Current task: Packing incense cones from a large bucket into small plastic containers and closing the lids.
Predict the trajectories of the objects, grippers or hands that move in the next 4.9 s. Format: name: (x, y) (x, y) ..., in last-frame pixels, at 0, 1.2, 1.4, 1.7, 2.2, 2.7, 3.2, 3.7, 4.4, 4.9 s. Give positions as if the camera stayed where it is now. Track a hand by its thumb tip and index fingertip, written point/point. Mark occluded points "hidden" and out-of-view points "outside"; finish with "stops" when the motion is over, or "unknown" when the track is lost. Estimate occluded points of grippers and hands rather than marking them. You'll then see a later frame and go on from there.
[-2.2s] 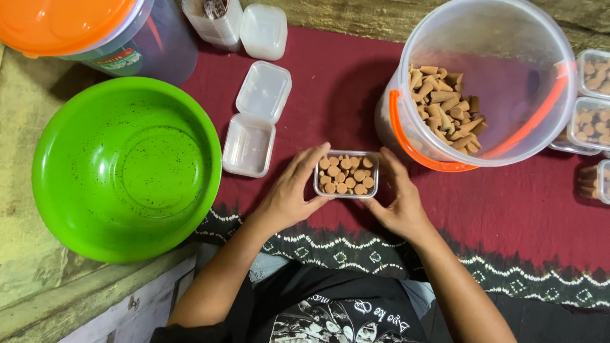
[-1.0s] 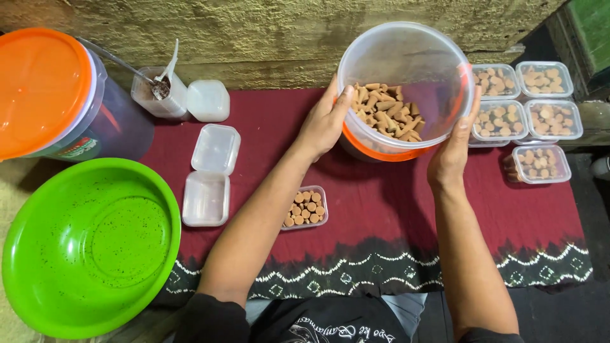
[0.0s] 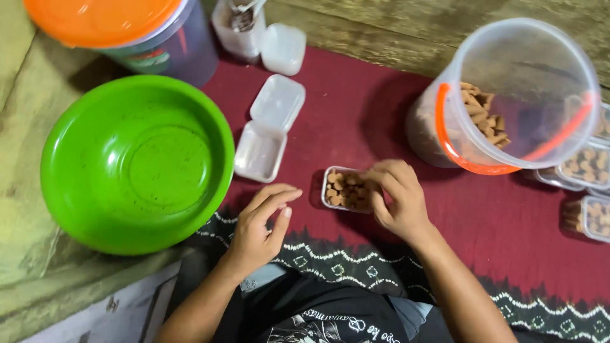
clear rectangular plastic lid: (277, 103) (277, 103) (277, 103) (277, 103) (275, 104) (275, 102) (274, 78) (349, 125) (374, 166) (374, 168)
left hand: (289, 209)/(304, 191) (248, 102)/(247, 99) (247, 97)/(250, 97) (252, 94)/(251, 94) (256, 91)/(250, 88) (257, 90)/(249, 86) (254, 72)/(251, 72) (312, 108)/(319, 97) (361, 144)/(367, 145) (359, 148)/(370, 138)
right hand: (373, 184)/(360, 175) (292, 85)/(295, 84) (294, 82)/(297, 82) (292, 80)/(296, 81) (293, 83)/(290, 78) (291, 87)/(286, 79) (288, 79)/(288, 69) (374, 142)/(389, 120) (400, 177)/(401, 163) (405, 178)/(403, 161)

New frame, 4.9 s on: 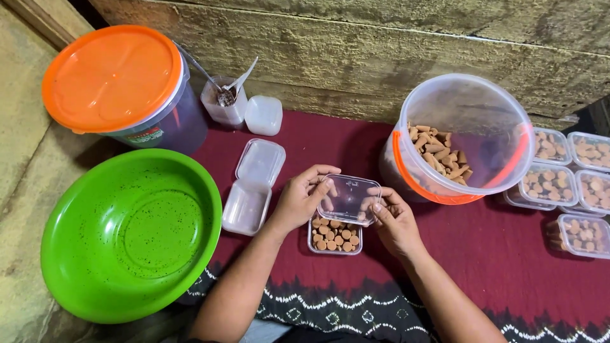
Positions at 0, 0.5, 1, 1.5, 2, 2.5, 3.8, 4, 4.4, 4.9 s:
clear rectangular plastic lid: (349, 199) (354, 184) (362, 195) (350, 192) (349, 193) (350, 195) (337, 219) (333, 231) (333, 235) (335, 238)
left hand: (329, 182)/(337, 173) (340, 188)/(341, 171) (339, 194)/(343, 178) (323, 189)/(327, 172) (322, 191)/(327, 175) (323, 191)/(328, 177) (324, 207)/(329, 192) (323, 225)/(323, 211) (319, 221)/(320, 214) (315, 223)/(325, 218)
right hand: (376, 204)/(372, 190) (370, 213)/(372, 188) (370, 217)/(366, 207) (373, 211)/(386, 186) (373, 212)/(388, 180) (370, 214)/(385, 179) (346, 257)/(351, 188) (353, 248)/(344, 209) (353, 234)/(344, 215) (358, 227)/(353, 222)

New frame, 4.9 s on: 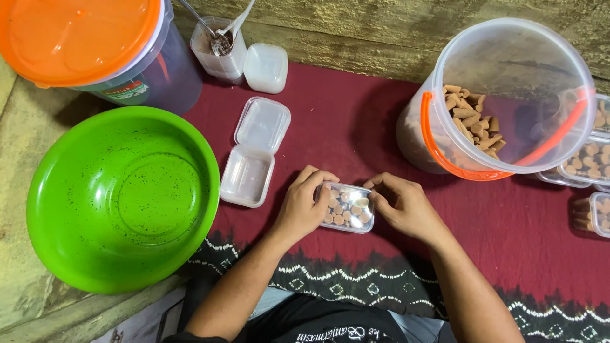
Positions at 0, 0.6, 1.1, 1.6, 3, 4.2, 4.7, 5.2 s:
small plastic container of incense cones: (346, 209) (344, 211) (351, 172) (351, 171) (352, 176) (360, 185) (360, 187) (358, 194)
clear rectangular plastic lid: (346, 206) (345, 209) (352, 169) (351, 169) (354, 173) (362, 172) (365, 174) (361, 181)
left hand: (325, 189)/(337, 184) (325, 187)/(333, 186) (332, 156)/(339, 145) (344, 185)/(345, 139) (332, 196)/(343, 142) (350, 201)/(355, 165) (358, 204)/(363, 162) (358, 208)/(357, 177)
right hand: (373, 197)/(368, 190) (368, 193)/(365, 195) (371, 177)/(372, 153) (364, 190)/(369, 145) (361, 197)/(368, 157) (365, 205)/(379, 168) (362, 205)/(383, 168) (357, 211)/(371, 180)

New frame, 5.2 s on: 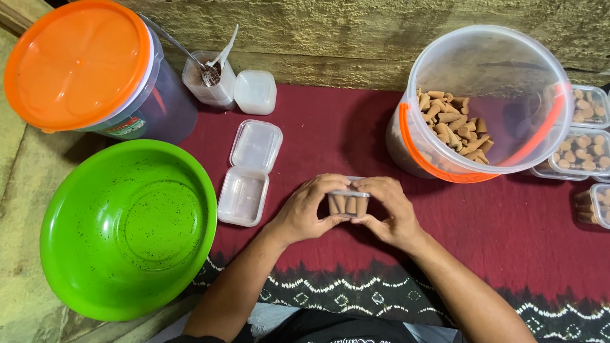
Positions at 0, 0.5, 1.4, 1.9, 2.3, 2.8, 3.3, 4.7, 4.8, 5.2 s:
small plastic container of incense cones: (348, 203) (350, 199) (362, 189) (350, 191) (351, 189) (352, 199) (351, 202) (358, 200) stops
clear rectangular plastic lid: (349, 190) (350, 185) (362, 187) (350, 189) (351, 187) (351, 197) (351, 200) (358, 198) stops
left hand: (350, 217)/(344, 187) (346, 217)/(335, 182) (340, 197)/(349, 202) (318, 192)/(329, 155) (341, 221)/(329, 162) (337, 220)/(338, 162) (337, 220)/(330, 157) (336, 222)/(339, 194) (335, 223)/(341, 191) (340, 217)/(335, 198)
right hand: (349, 220)/(359, 188) (360, 212)/(370, 179) (381, 218)/(386, 163) (360, 218)/(379, 188) (376, 212)/(371, 174) (361, 197)/(351, 172) (330, 195)/(336, 182) (322, 197)/(327, 189) (322, 200)/(320, 193) (315, 195)/(330, 197)

